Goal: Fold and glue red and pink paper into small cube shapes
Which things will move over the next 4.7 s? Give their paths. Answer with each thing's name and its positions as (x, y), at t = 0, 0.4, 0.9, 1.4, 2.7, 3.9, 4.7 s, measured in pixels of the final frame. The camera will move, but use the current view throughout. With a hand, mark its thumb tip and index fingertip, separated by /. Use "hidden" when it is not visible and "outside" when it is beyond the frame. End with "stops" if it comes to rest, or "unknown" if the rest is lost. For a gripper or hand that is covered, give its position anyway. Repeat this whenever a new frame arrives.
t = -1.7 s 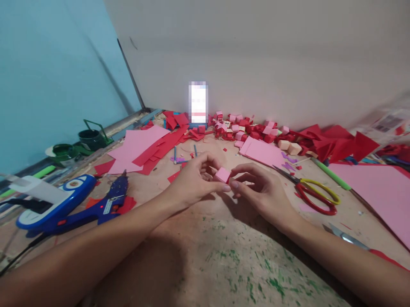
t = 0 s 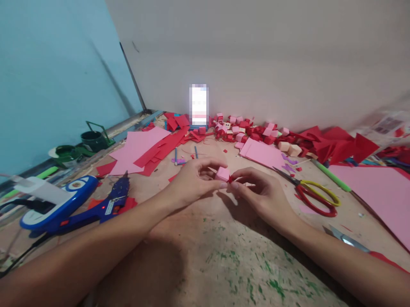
small pink and red paper cube: (224, 175) (222, 172) (211, 177) (222, 192) (226, 217) stops
blue marker pen: hidden hidden (264, 198) (284, 212) (254, 183) (258, 188) (258, 189)
clear marker cap: hidden hidden hidden (263, 194) (226, 190) (231, 188) (231, 191)
left hand: (230, 185)/(228, 169) (226, 180)/(229, 167) (230, 190)/(224, 175) (236, 201)/(240, 188) (234, 197)/(229, 198) (232, 195)/(231, 200) (227, 197)/(226, 201)
right hand: (231, 184)/(230, 184) (236, 176)/(234, 179) (255, 179)/(251, 180) (297, 211)/(292, 212) (237, 186)/(238, 187) (242, 186)/(237, 187) (239, 186)/(233, 188)

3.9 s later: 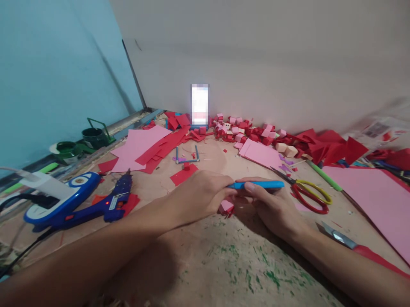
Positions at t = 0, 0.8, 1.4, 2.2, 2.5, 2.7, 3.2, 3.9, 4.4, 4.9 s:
small pink and red paper cube: (226, 207) (226, 207) (226, 207) (226, 207) (226, 207) (226, 207) (226, 207) (231, 202) (227, 190) (228, 191)
blue marker pen: (258, 185) (258, 187) (258, 188) (258, 189) (261, 185) (271, 182) (271, 184) (276, 184) (272, 186) (263, 192)
clear marker cap: (231, 185) (232, 188) (232, 190) (226, 179) (224, 175) (223, 173) (219, 180) hidden hidden hidden
left hand: (232, 192)/(231, 197) (227, 194)/(226, 198) (239, 197)/(228, 196) (230, 200)/(227, 202) (230, 191)/(224, 190) (227, 178)/(213, 183) (220, 185)/(218, 186) (236, 216)/(225, 199) (230, 198)/(227, 195) (229, 199)/(229, 194)
right hand: (243, 183)/(237, 184) (240, 183)/(234, 186) (245, 183)/(241, 190) (247, 183)/(241, 195) (256, 172)/(240, 182) (271, 162)/(245, 174) (258, 171)/(256, 181) (261, 172)/(259, 176) (250, 180)/(254, 177) (244, 187)/(245, 193)

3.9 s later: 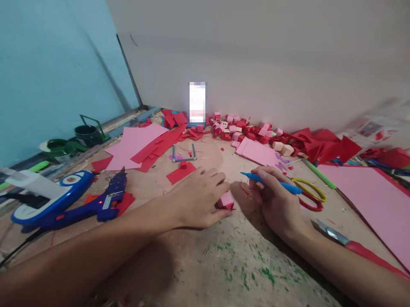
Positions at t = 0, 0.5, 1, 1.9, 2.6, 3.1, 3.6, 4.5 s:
small pink and red paper cube: (226, 200) (223, 189) stops
blue marker pen: (272, 182) (268, 184) (259, 190) (252, 189) (253, 189) (254, 189) stops
left hand: (231, 215)/(222, 198) (226, 197)/(223, 193) (226, 197)/(225, 192) stops
right hand: (257, 170)/(255, 174) (246, 178)/(250, 175) (240, 186)/(241, 191) (233, 186)/(236, 191) (234, 188)/(237, 192) (236, 185)/(239, 191) stops

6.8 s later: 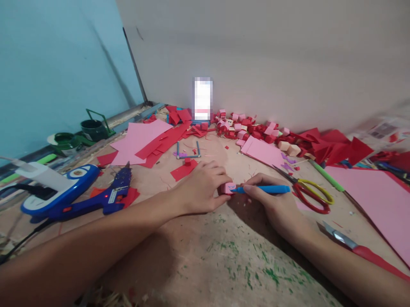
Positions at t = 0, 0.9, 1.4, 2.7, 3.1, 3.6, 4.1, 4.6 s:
blue marker pen: (261, 189) (262, 188) (263, 187) (267, 186) (263, 187) (259, 185) (253, 187) (252, 190)
left hand: (229, 197)/(231, 190) (231, 198)/(230, 190) (231, 197)/(231, 190) (223, 176)/(227, 177) (231, 179)/(231, 179) (234, 180)/(233, 180) (246, 179)/(237, 180) (246, 179)/(243, 178)
right hand: (242, 187)/(244, 194) (242, 186)/(246, 193) (245, 185)/(249, 192) (255, 181)/(250, 182) (251, 183)/(247, 183) (251, 184)/(245, 180) (241, 189)/(240, 176) (242, 190)/(232, 182)

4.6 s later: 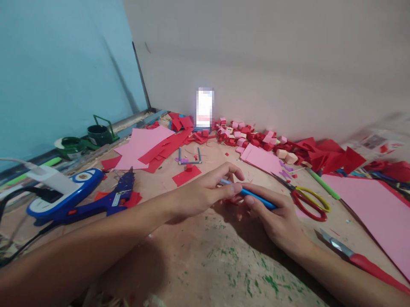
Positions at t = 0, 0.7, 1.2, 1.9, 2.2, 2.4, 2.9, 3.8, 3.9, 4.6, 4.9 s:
small pink and red paper cube: (230, 196) (230, 196) (230, 197) (260, 172) (280, 149) (282, 139) hidden hidden hidden hidden hidden
blue marker pen: (251, 195) (259, 186) (253, 198) stops
clear marker cap: (225, 182) (238, 176) (236, 182) (234, 192) stops
red paper triangle: hidden hidden hidden hidden hidden hidden hidden hidden (338, 144) (234, 178) (225, 164)
left hand: (246, 185)/(243, 184) (225, 162)/(224, 165) (220, 161)/(223, 161) (224, 165)/(223, 170) (225, 168)/(224, 174) (224, 167)/(224, 174) (226, 169)/(225, 177) (229, 169)/(226, 174) (229, 168)/(226, 173) (236, 178)/(234, 186) (223, 169)/(225, 168)
right hand: (242, 195)/(233, 188) (251, 186)/(247, 182) (235, 205)/(225, 193) (260, 177)/(255, 172) (276, 151)/(279, 144) (275, 140)/(279, 135) (291, 138)/(294, 133) unknown

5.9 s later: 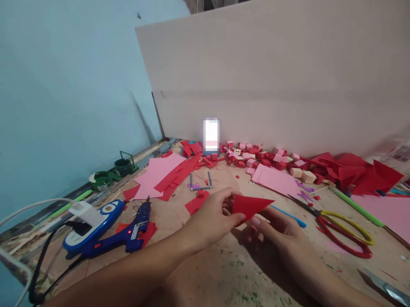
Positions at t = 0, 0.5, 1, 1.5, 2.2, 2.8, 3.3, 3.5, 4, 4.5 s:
red paper triangle: (249, 206) (252, 213) stops
left hand: (246, 218)/(247, 205) (248, 207)/(246, 216) (250, 209)/(249, 220) (251, 210)/(248, 222) (251, 213)/(247, 226) stops
right hand: (250, 216)/(246, 212) (254, 214)/(254, 225) (250, 212)/(253, 229) (248, 214)/(257, 235) (249, 215)/(255, 235) (249, 213)/(257, 239) stops

